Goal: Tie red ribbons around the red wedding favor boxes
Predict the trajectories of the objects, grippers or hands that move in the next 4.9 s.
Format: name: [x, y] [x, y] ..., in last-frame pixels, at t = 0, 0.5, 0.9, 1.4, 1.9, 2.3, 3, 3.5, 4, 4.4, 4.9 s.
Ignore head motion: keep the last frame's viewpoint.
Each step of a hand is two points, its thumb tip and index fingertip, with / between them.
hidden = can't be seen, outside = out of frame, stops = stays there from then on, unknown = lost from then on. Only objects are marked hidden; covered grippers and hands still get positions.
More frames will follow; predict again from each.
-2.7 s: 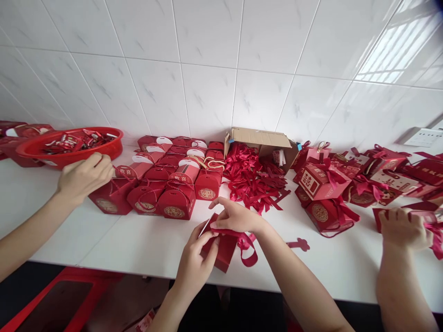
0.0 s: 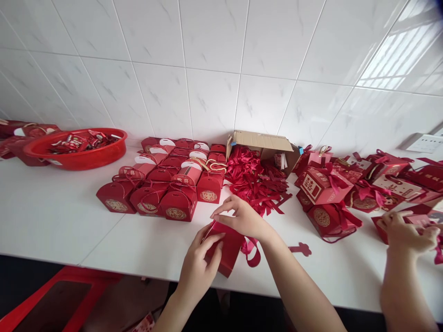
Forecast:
red satin ribbon: [249, 248] [229, 224] [231, 235] [231, 230] [235, 231] [235, 232] [264, 218] [265, 219] [266, 219] [266, 221] [241, 200]
left hand: [218, 243]/[225, 235] [228, 256]/[230, 236] [199, 255]/[202, 260] [190, 222]/[196, 219] [199, 228]/[205, 225] [194, 225]/[196, 226] [211, 199]/[216, 190] [211, 189]/[222, 189] [213, 184]/[226, 189] [213, 184]/[226, 187] [239, 200]/[228, 169]
right hand: [214, 218]/[211, 220] [241, 209]/[229, 185] [265, 248]/[256, 259] [263, 232]/[257, 233] [280, 231]/[283, 234] [293, 229]/[294, 232] [276, 195]/[276, 194] [270, 194]/[269, 191] [272, 197]/[270, 192] [271, 200]/[271, 195] [248, 210]/[237, 204]

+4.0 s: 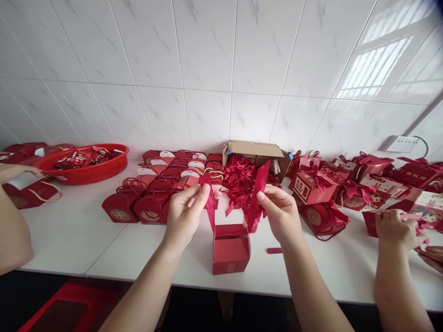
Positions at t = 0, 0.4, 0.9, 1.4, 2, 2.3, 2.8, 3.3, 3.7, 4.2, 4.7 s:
red satin ribbon: [254, 212] [254, 214] [233, 198] [231, 211] [225, 209] [232, 215] [233, 236] [230, 240] stops
left hand: [208, 185]/[220, 190] [209, 185]/[220, 188] [231, 198]/[222, 174] [230, 211]/[224, 178] [221, 199]/[221, 179] [205, 208]/[197, 184] [187, 236]/[190, 225] [177, 238]/[181, 232] [207, 238]/[211, 231] [219, 241]/[210, 226] [222, 242]/[207, 253]
right hand: [259, 194]/[258, 191] [258, 197]/[258, 193] [238, 205]/[230, 202] [239, 205]/[234, 216] [243, 209]/[229, 210] [270, 209]/[264, 213] [277, 239]/[278, 250] [296, 247]/[296, 251] [261, 236]/[254, 229] [239, 242]/[236, 230] [238, 241]/[248, 251]

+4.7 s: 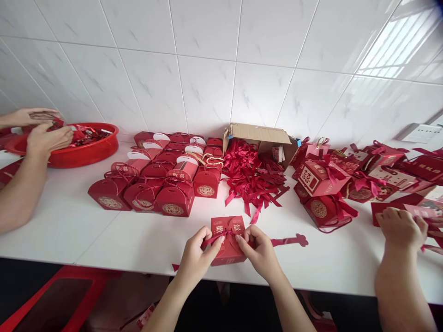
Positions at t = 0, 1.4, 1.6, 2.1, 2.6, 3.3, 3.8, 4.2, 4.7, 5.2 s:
red satin ribbon: [228, 233] [231, 235] [232, 233] [249, 226] [240, 226] [234, 232] [217, 230] [230, 214] [231, 220] [231, 221]
left hand: [220, 236]/[205, 247] [220, 234]/[208, 237] [219, 232]/[212, 227] [230, 220]/[232, 220] [229, 220]/[229, 207] [217, 229]/[213, 235] [204, 230]/[212, 230] [237, 209]/[242, 197] [225, 228]/[226, 228] [224, 231]/[216, 234]
right hand: [239, 235]/[249, 245] [251, 226]/[259, 249] [256, 227]/[263, 247] [258, 227]/[258, 244] [248, 233]/[243, 226] [235, 229]/[230, 235] [229, 225]/[228, 232] [229, 231]/[230, 240] [231, 228]/[230, 237] [233, 226]/[232, 233]

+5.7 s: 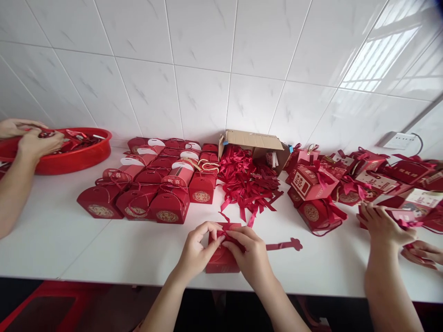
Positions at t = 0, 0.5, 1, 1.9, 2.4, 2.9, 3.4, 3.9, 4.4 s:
red satin ribbon: [224, 233] [226, 229] [224, 231] [228, 248] [229, 250] [227, 256] [226, 251] stops
left hand: [220, 235]/[214, 243] [222, 231]/[218, 239] [223, 228]/[222, 226] [222, 239]/[228, 240] [222, 238]/[227, 241] [220, 234]/[223, 238] [219, 242]/[219, 241] [220, 247]/[219, 246] [226, 233]/[228, 247]
right hand: [228, 240]/[222, 234] [230, 233]/[230, 241] [227, 231]/[234, 252] [245, 245]/[237, 240] [239, 243]/[225, 232] [235, 249]/[220, 252] [234, 251]/[222, 254] [233, 251]/[223, 258] [230, 255]/[220, 258]

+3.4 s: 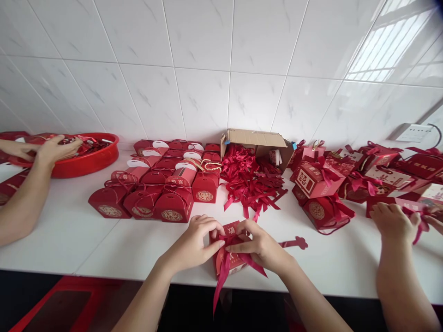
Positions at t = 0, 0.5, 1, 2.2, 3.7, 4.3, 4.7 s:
red satin ribbon: [228, 249] [228, 250] [228, 249] [229, 245] [235, 243] [237, 241] [237, 241]
left hand: [221, 240]/[222, 239] [222, 245]/[221, 244] [228, 231]/[230, 245] [222, 236]/[222, 242] [234, 239]/[226, 247] [235, 243]/[235, 238] [236, 245]/[236, 239]
right hand: [236, 249]/[225, 252] [236, 249]/[225, 256] [232, 253]/[223, 255] [233, 254]/[224, 253] [255, 228]/[246, 228] [251, 232]/[248, 226] [247, 232]/[243, 225]

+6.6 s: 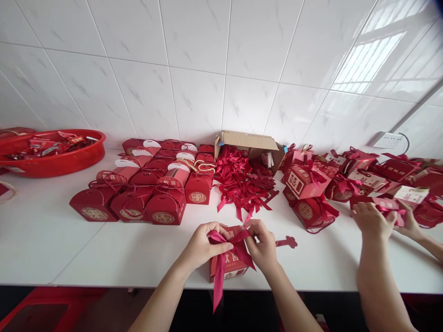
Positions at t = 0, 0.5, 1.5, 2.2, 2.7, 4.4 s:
red square favor box: [229, 255] [229, 254] [233, 258] [245, 275] [339, 200] hidden
red satin ribbon: [231, 243] [229, 245] [233, 249] [243, 268] [359, 190] hidden
left hand: [232, 245]/[229, 240] [231, 244]/[229, 247] [220, 220]/[219, 241] [232, 234]/[241, 242] [221, 260]/[227, 242] [218, 264]/[228, 243]
right hand: [245, 232]/[245, 229] [249, 234]/[245, 232] [254, 251]/[248, 225] [250, 317]/[263, 250] [333, 210]/[382, 200] unknown

